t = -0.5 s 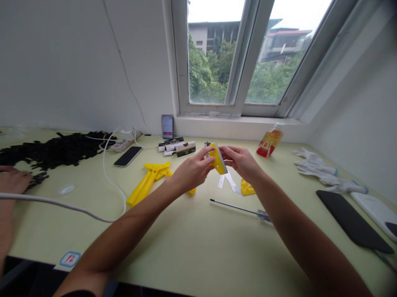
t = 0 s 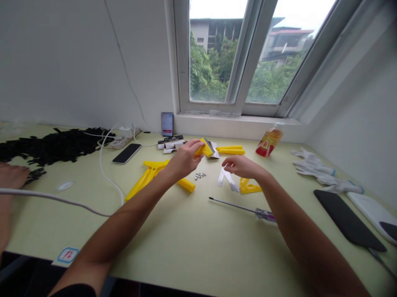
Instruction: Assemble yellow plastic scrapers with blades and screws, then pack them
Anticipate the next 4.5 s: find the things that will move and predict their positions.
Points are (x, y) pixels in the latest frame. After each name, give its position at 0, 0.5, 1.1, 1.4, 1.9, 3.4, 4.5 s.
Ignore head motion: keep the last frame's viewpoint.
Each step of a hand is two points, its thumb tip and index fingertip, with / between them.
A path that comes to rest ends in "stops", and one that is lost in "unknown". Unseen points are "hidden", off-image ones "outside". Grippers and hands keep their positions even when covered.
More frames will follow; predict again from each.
yellow plastic scraper: (202, 150) (183, 162) (184, 164) (185, 164) (190, 165) (182, 161) (180, 158)
purple-handled screwdriver: (252, 211) (252, 211) (252, 211) (252, 211) (252, 211) (252, 211) (249, 148)
left hand: (202, 155)/(206, 145) (202, 148)/(200, 137) (205, 150)/(204, 144) (206, 151)/(205, 145) (208, 153)/(208, 147) (195, 142)/(187, 138) (191, 140)/(183, 136)
right hand: (223, 167)/(221, 168) (204, 176)/(201, 177) (207, 176)/(203, 178) (207, 175)/(203, 176) (218, 152)/(216, 151) (238, 203)/(234, 196) (260, 149)/(266, 137)

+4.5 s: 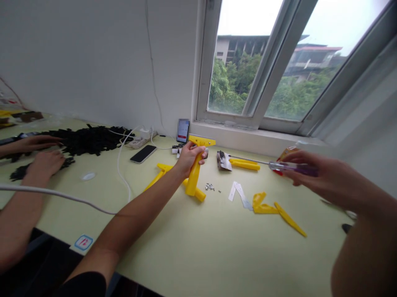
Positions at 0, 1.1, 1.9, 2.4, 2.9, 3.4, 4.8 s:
purple-handled screwdriver: (274, 166) (288, 156) (287, 155) (276, 150) (269, 147) (264, 150) hidden
left hand: (209, 148)/(201, 144) (217, 155)/(208, 150) (216, 153)/(205, 150) (212, 148)/(203, 147) (208, 146)/(200, 143) (207, 146)/(200, 143) (208, 150)/(203, 147)
right hand: (282, 167)/(289, 155) (303, 147)/(322, 149) (296, 160)/(308, 144) unknown

